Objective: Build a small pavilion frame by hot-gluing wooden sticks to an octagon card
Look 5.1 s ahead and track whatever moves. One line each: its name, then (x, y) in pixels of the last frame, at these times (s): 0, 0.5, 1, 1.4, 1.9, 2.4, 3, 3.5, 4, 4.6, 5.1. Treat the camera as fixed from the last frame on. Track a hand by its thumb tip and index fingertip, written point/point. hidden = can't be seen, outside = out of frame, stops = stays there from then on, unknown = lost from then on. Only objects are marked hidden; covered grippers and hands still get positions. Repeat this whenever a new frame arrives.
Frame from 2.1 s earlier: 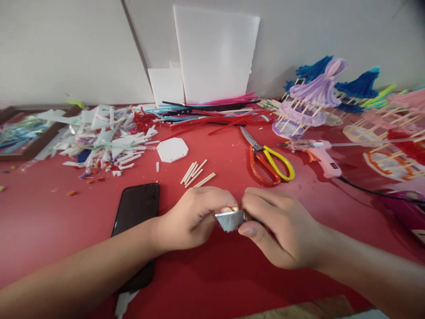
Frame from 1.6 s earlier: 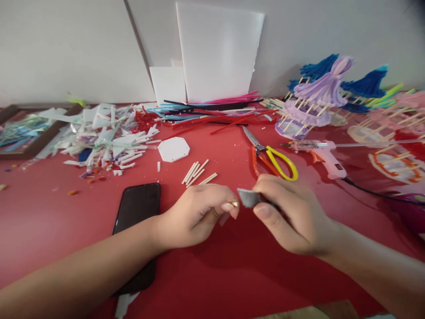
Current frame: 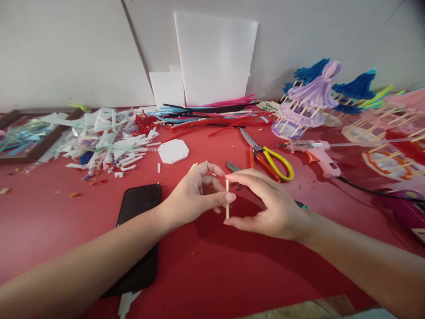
short wooden stick: (228, 198) (230, 191) (229, 194) (229, 193) (228, 193) (229, 197) (229, 198) (229, 199) (233, 203) (230, 201) (234, 207)
short wooden stick: hidden (207, 180) (210, 184) (213, 181) (225, 193) (226, 197) (225, 198) (226, 199) (229, 203) (227, 201) (231, 207)
left hand: (237, 196)/(223, 179) (208, 183)/(207, 177) (204, 181)/(204, 181) (210, 179)/(214, 181) (233, 187)/(227, 177) (233, 193)/(222, 176) (234, 195)/(223, 179) (234, 196)/(224, 179) (238, 202)/(227, 182) (235, 199)/(223, 179) (238, 204)/(227, 184)
right hand: (228, 219)/(228, 183) (228, 207)/(232, 181) (228, 212)/(230, 182) (228, 210)/(230, 179) (229, 206)/(228, 176) (230, 212)/(229, 183) (230, 211)/(228, 184) (230, 212)/(228, 186) (237, 212)/(230, 191) (233, 218)/(227, 181) (239, 217)/(228, 192)

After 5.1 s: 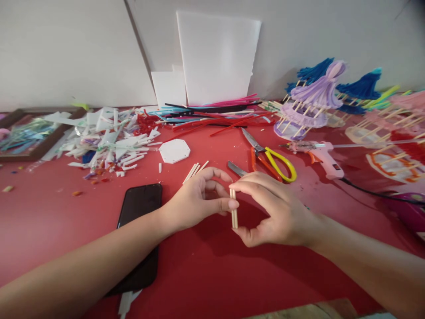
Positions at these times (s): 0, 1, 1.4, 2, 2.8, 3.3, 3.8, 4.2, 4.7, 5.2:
green and black utility knife: (262, 185) (260, 185) (261, 174) (253, 205) (256, 210) (256, 212) (256, 213) (257, 213) (258, 215) (259, 209)
short wooden stick: (232, 208) (213, 181) (214, 175) (222, 183) (234, 197) (235, 198) (235, 199) (235, 199) (233, 203) (231, 201)
left hand: (239, 205)/(229, 184) (218, 171)/(219, 175) (218, 171)/(222, 182) (220, 202)/(238, 202) (229, 204)/(241, 210) (225, 206)/(240, 213) (226, 206)/(240, 215) (222, 206)/(241, 212) (222, 207)/(236, 215) (223, 202)/(231, 212)
right hand: (241, 218)/(230, 193) (247, 183)/(256, 177) (250, 176)/(254, 169) (239, 212)/(246, 212) (240, 217)/(252, 220) (241, 219)/(254, 221) (241, 218)/(254, 221) (242, 218)/(254, 222) (240, 223)/(258, 224) (242, 215)/(254, 214)

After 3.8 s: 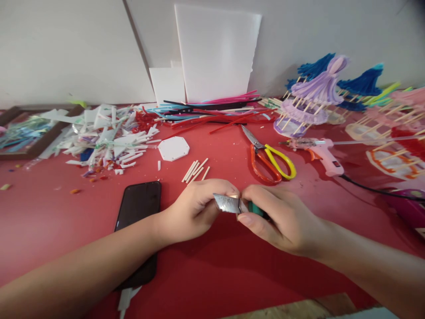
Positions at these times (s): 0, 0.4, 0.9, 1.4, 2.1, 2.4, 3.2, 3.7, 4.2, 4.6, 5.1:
green and black utility knife: (256, 209) (256, 209) (257, 211) (259, 206) (278, 166) (257, 206) (257, 209) (260, 216) (262, 211) (277, 190) (283, 229)
left hand: (225, 203)/(239, 211) (221, 203)/(240, 208) (221, 204)/(235, 212) (222, 199)/(231, 209) (228, 202)/(232, 215) (226, 201)/(236, 209) (222, 205)/(237, 209) (227, 208)/(236, 215) (228, 203)/(232, 218) (232, 205)/(236, 217) (236, 200)/(232, 182)
right hand: (241, 215)/(253, 218) (241, 215)/(253, 219) (239, 219)/(258, 221) (241, 211)/(253, 211) (262, 170)/(265, 179) (242, 210)/(245, 213) (241, 214)/(249, 217) (240, 222)/(255, 226) (242, 210)/(259, 216) (250, 195)/(262, 192) (249, 208)/(245, 209)

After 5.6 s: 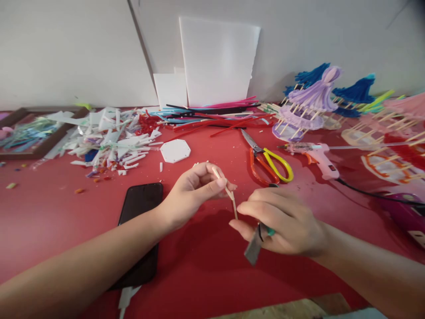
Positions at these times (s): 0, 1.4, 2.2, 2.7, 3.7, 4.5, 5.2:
green and black utility knife: (267, 230) (253, 213) (255, 215) (258, 207) (270, 174) (252, 209) (252, 213)
short wooden stick: (222, 183) (235, 199) (236, 204) (233, 196) (223, 197) (232, 195) (234, 200)
left hand: (227, 181)/(225, 183) (228, 204)/(235, 212) (229, 205)/(234, 217) (223, 196)/(229, 209) (224, 191)/(223, 208) (219, 199)/(232, 206) (226, 201)/(234, 210)
right hand: (237, 223)/(241, 214) (237, 216)/(247, 221) (237, 219)/(253, 223) (238, 209)/(254, 215) (252, 176)/(267, 190) (234, 210)/(249, 216) (233, 216)/(247, 219)

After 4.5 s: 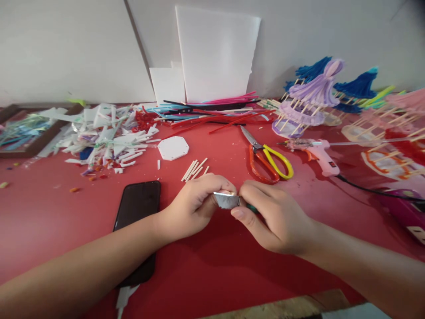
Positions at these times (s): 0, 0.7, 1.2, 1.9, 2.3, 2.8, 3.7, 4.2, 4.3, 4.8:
green and black utility knife: (252, 207) (252, 211) (262, 182) (253, 209) (253, 210) (260, 195) (255, 186) stops
short wooden stick: (237, 213) (237, 213) (237, 213) (237, 213) (237, 213) (237, 213) (237, 213) (233, 203) stops
short wooden stick: (232, 193) (234, 198) (235, 219) (234, 197) (234, 198) (234, 197) (222, 182) (221, 189) (222, 190) (228, 202)
left hand: (218, 197)/(231, 204) (226, 199)/(233, 208) (227, 209)/(234, 227) (224, 197)/(234, 208) (227, 198)/(233, 208) (232, 197)/(234, 209) (225, 179)/(224, 180) (227, 178)/(217, 176) (230, 182)/(218, 178) (236, 193)/(224, 179)
right hand: (234, 209)/(249, 214) (232, 214)/(247, 217) (248, 185)/(265, 196) (235, 212)/(248, 216) (235, 212)/(248, 216) (245, 193)/(258, 204) (240, 181)/(237, 177) (235, 217)/(233, 191) (235, 214)/(233, 186) (231, 226)/(227, 186)

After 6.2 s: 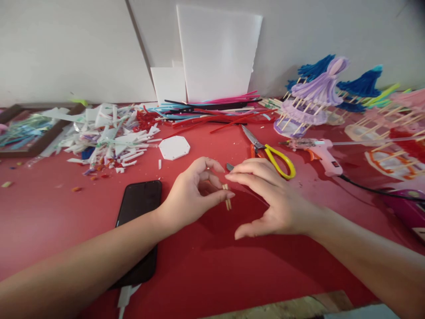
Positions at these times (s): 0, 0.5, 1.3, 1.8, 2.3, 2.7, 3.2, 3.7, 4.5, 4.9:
green and black utility knife: (256, 185) (256, 185) (256, 185) (256, 185) (256, 185) (256, 185) (256, 185) (259, 184) (261, 198) (261, 209)
left hand: (233, 193)/(221, 175) (230, 201)/(229, 187) (229, 204)/(234, 197) (232, 207)/(226, 197) (232, 207)/(229, 204) (232, 206)/(228, 208) (231, 206)/(229, 206) (232, 206)/(235, 207) (228, 206)/(237, 213) (233, 206)/(236, 216)
right hand: (235, 227)/(227, 182) (237, 198)/(235, 200) (236, 201)/(233, 205) (236, 201)/(224, 198) (238, 201)/(235, 207) (240, 199)/(241, 210) (256, 178)/(261, 184) (254, 188)/(252, 181) (249, 199)/(241, 193) (251, 203)/(240, 205)

